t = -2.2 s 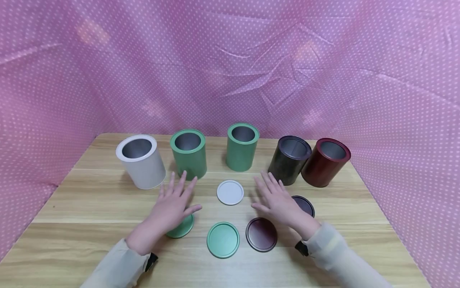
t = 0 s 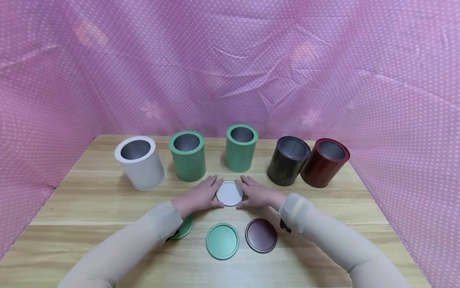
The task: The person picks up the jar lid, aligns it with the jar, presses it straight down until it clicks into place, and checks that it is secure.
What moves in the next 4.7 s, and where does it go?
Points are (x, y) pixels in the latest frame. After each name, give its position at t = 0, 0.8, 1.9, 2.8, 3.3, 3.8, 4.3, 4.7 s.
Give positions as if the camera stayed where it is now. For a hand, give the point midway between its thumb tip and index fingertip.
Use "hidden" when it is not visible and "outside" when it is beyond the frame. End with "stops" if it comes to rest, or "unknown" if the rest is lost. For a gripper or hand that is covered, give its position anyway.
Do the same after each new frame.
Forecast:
white round lid: (229, 193) (229, 194) (226, 181) (192, 158) (166, 146) (146, 142) (133, 140) (131, 143)
left hand: (221, 191) (222, 194) (216, 180) (181, 158) (154, 147) (133, 142) (119, 141) (118, 143)
right hand: (233, 192) (232, 193) (229, 181) (198, 157) (176, 145) (152, 142) (139, 139) (135, 142)

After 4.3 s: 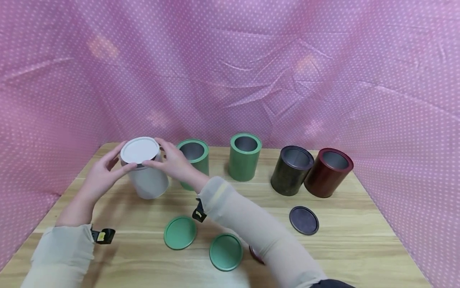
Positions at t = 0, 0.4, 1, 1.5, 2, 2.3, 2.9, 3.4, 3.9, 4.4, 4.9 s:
white round lid: (140, 150) (138, 153) (139, 158) stops
left hand: (127, 151) (125, 153) (127, 158) stops
right hand: (146, 149) (142, 152) (141, 157) (143, 158) (146, 156) unknown

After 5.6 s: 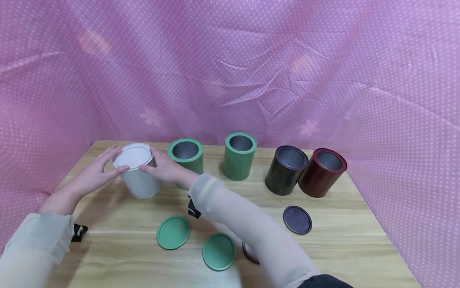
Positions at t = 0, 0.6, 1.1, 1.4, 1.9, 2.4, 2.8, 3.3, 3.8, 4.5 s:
left hand: (123, 156) (125, 165) (142, 187) (152, 199) (162, 216) (167, 225) (167, 230) (168, 234) (169, 236) (166, 230)
right hand: (139, 155) (147, 164) (163, 184) (168, 196) (173, 216) (177, 226) (179, 230) (180, 232) unknown

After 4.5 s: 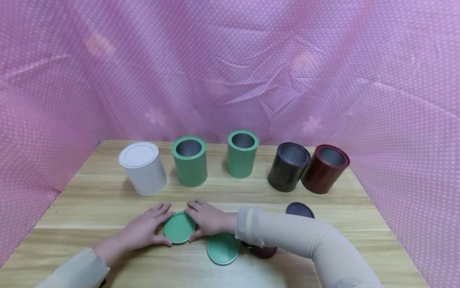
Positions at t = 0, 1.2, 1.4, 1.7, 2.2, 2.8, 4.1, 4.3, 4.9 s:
green round lid: (180, 227) (186, 216) (186, 211) (185, 202) (183, 183) (186, 164) (190, 145) stops
left hand: (171, 227) (177, 215) (177, 211) (176, 202) (172, 184) (176, 165) (179, 146) stops
right hand: (183, 224) (190, 212) (190, 207) (190, 199) (191, 179) (192, 162) (194, 145) stops

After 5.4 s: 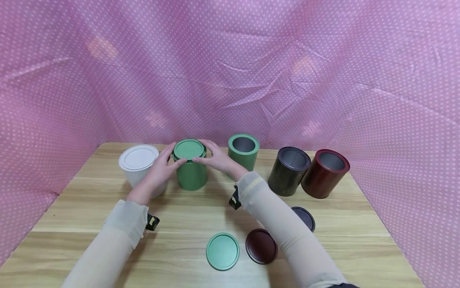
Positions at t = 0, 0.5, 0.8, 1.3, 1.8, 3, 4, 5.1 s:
right hand: (193, 148) (192, 150) (193, 149) (193, 148) (193, 146) (193, 147) (193, 146) (208, 160)

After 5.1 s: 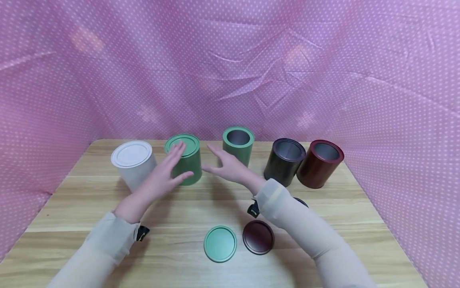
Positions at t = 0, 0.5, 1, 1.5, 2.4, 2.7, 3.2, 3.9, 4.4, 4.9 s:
green round lid: (220, 244) (220, 244) (220, 244) (220, 244) (216, 240) (217, 239) (217, 238) (220, 216) (222, 202) (223, 179)
left hand: (187, 158) (197, 181) (204, 204) (205, 221) (207, 235) (207, 235) (208, 233) (210, 213) (211, 199) (213, 178)
right hand: (203, 155) (215, 177) (225, 202) (219, 228) (220, 237) (220, 235) (219, 234) (222, 214) (226, 199) (229, 178)

